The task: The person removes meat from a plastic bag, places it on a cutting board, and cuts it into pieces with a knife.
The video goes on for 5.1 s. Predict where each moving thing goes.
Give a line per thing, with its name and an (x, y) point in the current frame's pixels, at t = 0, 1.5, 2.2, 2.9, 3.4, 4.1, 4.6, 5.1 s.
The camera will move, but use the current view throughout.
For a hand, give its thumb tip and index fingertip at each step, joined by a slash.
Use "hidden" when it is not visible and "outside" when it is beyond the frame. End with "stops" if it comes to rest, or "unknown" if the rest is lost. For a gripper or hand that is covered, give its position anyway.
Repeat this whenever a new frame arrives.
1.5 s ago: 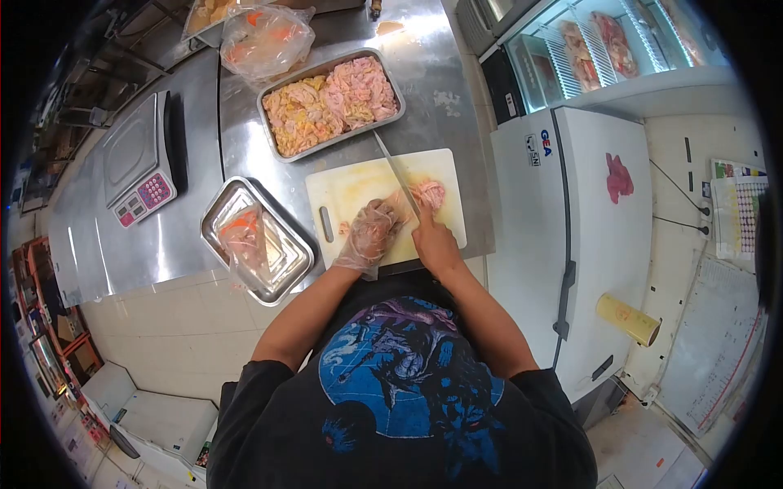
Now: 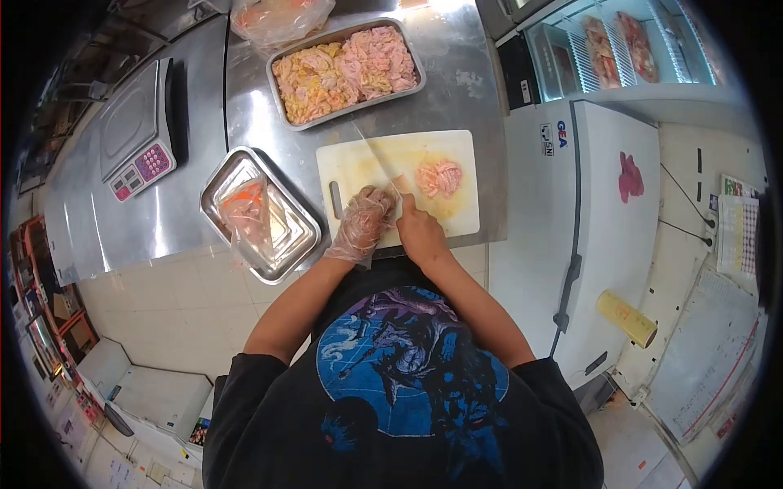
long kitchen knife: (384, 169) (414, 163) (429, 177) (436, 187) (436, 191) (419, 191) (410, 172) (396, 161)
strip of raw pink meat: (391, 196) (401, 194) (385, 223) (404, 203) (397, 203) (407, 203) (402, 204) (392, 205)
left hand: (392, 222)/(392, 204) (400, 205)/(402, 197) (382, 223)/(374, 217) (387, 193)/(380, 193) (360, 212)/(359, 205) (410, 205)/(409, 201) (396, 212)/(398, 206) (388, 215)/(398, 203)
right hand: (403, 221)/(410, 206) (423, 220)/(431, 210) (441, 233)/(450, 226) (443, 239)/(451, 233) (446, 244)/(455, 237) (426, 250)/(436, 241) (413, 233)/(425, 221) (403, 217)/(415, 208)

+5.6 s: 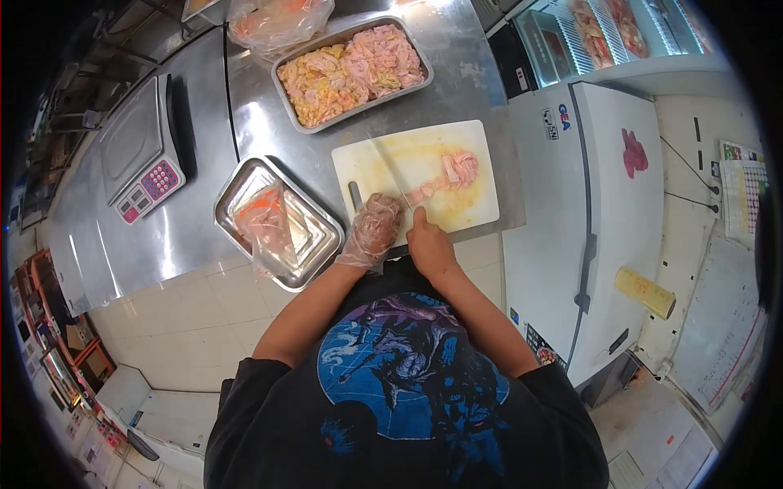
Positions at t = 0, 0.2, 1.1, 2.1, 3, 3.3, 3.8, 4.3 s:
long kitchen knife: (395, 178) (393, 167) (421, 162) (445, 162) (426, 190) (448, 179) (430, 183) (425, 185)
strip of raw pink meat: (405, 200) (399, 206) (393, 202) (383, 211) (410, 217) (435, 205) (413, 201) (410, 201)
left hand: (398, 217)/(398, 213) (396, 217)/(399, 214) (387, 220)/(387, 214) (375, 210)/(375, 201) (413, 195)/(407, 202) (436, 191)/(431, 196) (403, 206)/(395, 209) (394, 206)/(385, 206)
right hand: (412, 233)/(421, 221) (412, 220)/(421, 208) (434, 219)/(441, 210) (451, 215)/(460, 199) (446, 242)/(453, 234) (456, 236)/(464, 228) (449, 237)/(456, 229) (433, 244)/(444, 237)

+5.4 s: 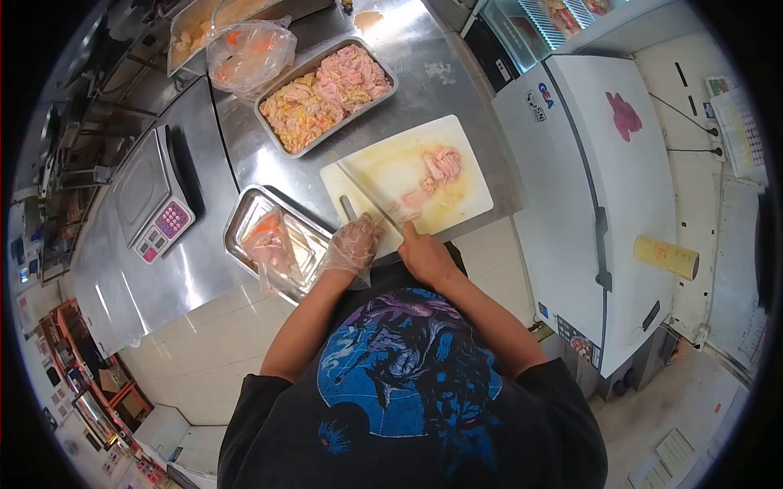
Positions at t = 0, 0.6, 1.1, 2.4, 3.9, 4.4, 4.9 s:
long kitchen knife: (371, 199) (393, 189) (424, 165) (437, 178) (435, 188) (428, 188) (442, 185)
strip of raw pink meat: hidden hidden hidden hidden (402, 199) (408, 195) (424, 206)
left hand: (376, 230)/(367, 229) (391, 212)/(384, 211) (313, 274)/(310, 268) (277, 269)/(263, 259) (387, 213)/(378, 212) (406, 205)/(401, 201) (431, 199)/(426, 203)
right hand: (406, 243)/(412, 231) (424, 239)/(431, 231) (453, 213)/(459, 205) (469, 222)/(471, 213) (471, 229)/(475, 220) (462, 233)/(469, 223) (471, 232)/(476, 224)

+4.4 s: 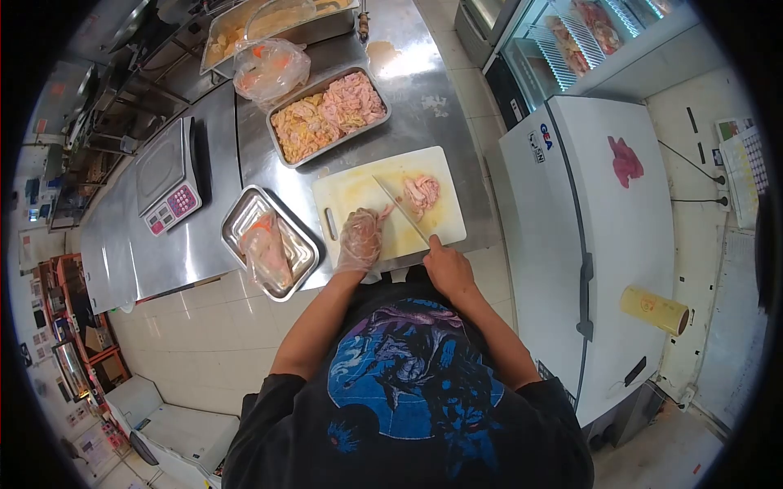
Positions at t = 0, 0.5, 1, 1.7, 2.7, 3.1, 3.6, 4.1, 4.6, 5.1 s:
long kitchen knife: (403, 211) (416, 210) (406, 217) (402, 204) (374, 179) (368, 204) (379, 187) (382, 195) (367, 202) (364, 221)
strip of raw pink meat: (383, 215) (393, 227) (392, 227) (392, 212) (387, 214) (386, 213) (371, 231) (380, 220) (384, 212) (377, 219)
left hand: (380, 224)/(376, 220) (400, 220)/(396, 224) (391, 221)/(381, 221) (380, 219)/(380, 213) (385, 224)/(383, 223) (379, 236)/(380, 233) (374, 240)/(371, 235) (375, 232)/(371, 232) (378, 232)/(379, 226) (359, 236)/(359, 231)
right hand: (429, 257)/(437, 250) (437, 258)/(444, 251) (431, 263)/(438, 254) (425, 254)/(431, 248) (397, 224)/(403, 209) (396, 246)/(401, 233) (407, 229)/(412, 217) (417, 233)/(420, 222) (398, 241)/(401, 228) (402, 257)/(407, 246)

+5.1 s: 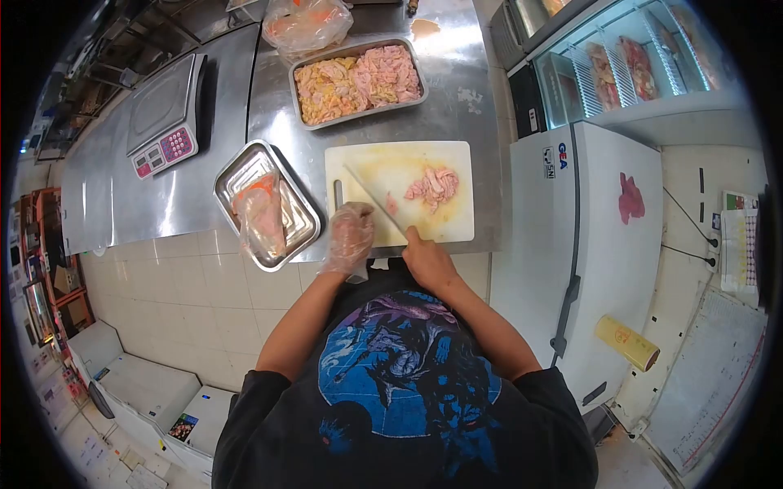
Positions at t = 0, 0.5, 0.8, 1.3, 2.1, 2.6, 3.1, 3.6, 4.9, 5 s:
long kitchen knife: (377, 202) (430, 173) (408, 187) (423, 196) (420, 192) (440, 199) (419, 209) (434, 206) (416, 206) (421, 206)
wide piece of raw pink meat: hidden hidden hidden hidden (263, 252) (391, 208) (367, 194) (400, 184) (392, 202) (390, 202)
left hand: (370, 218)/(370, 211) (271, 270)/(269, 262) (272, 221)/(266, 207) (269, 233)/(268, 225) (249, 239)/(244, 246) (387, 203)/(386, 207) (358, 186)/(354, 194) (388, 168)/(390, 177) (376, 221)/(379, 206) (368, 219)/(371, 201)
right hand: (409, 247)/(416, 237) (441, 228)/(445, 219) (427, 238)/(431, 225) (437, 246)/(441, 235) (437, 241)/(441, 228) (451, 250)/(456, 238) (441, 256)/(448, 247) (449, 261)/(454, 252) (432, 257)/(439, 248) (436, 258)/(443, 250)

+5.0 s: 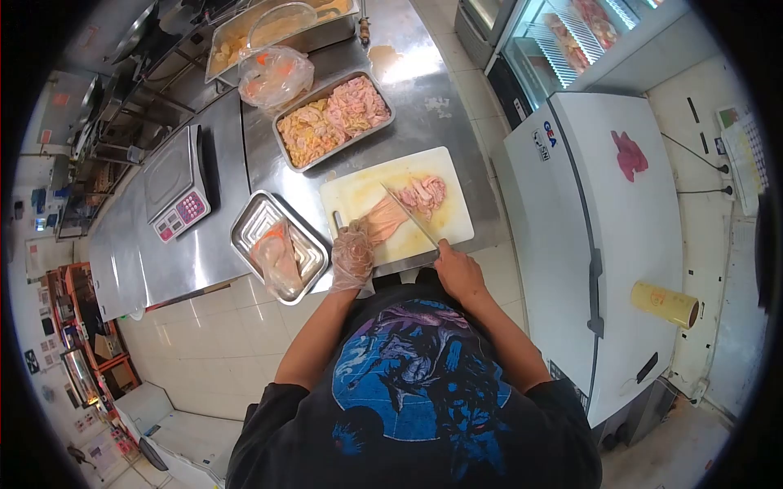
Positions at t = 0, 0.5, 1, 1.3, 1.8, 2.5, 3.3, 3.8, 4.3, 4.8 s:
long kitchen knife: (412, 216) (386, 218) (380, 218) (356, 194) (388, 199) (401, 195) (440, 213) (417, 221) (406, 219) (417, 206)
wide piece of raw pink meat: (384, 220) (386, 210) (376, 212) (366, 213) (375, 216) (386, 200) (411, 199) (397, 227) (385, 227) (387, 219)
left hand: (368, 240)/(367, 223) (375, 232)/(373, 221) (373, 239)/(376, 228) (373, 239)/(377, 228) (369, 227)/(364, 218) (349, 222)/(349, 223) (398, 212)/(394, 210) (387, 216)/(387, 225) (378, 223)/(371, 226) (353, 226)/(349, 226)
right hand: (439, 262)/(444, 253) (420, 259)/(425, 247) (409, 264)/(415, 251) (386, 236)/(390, 221) (414, 243)/(421, 234) (428, 242)/(433, 233) (453, 262)/(458, 256) (438, 267)/(444, 259) (427, 263)/(434, 256) (439, 256)/(444, 249)

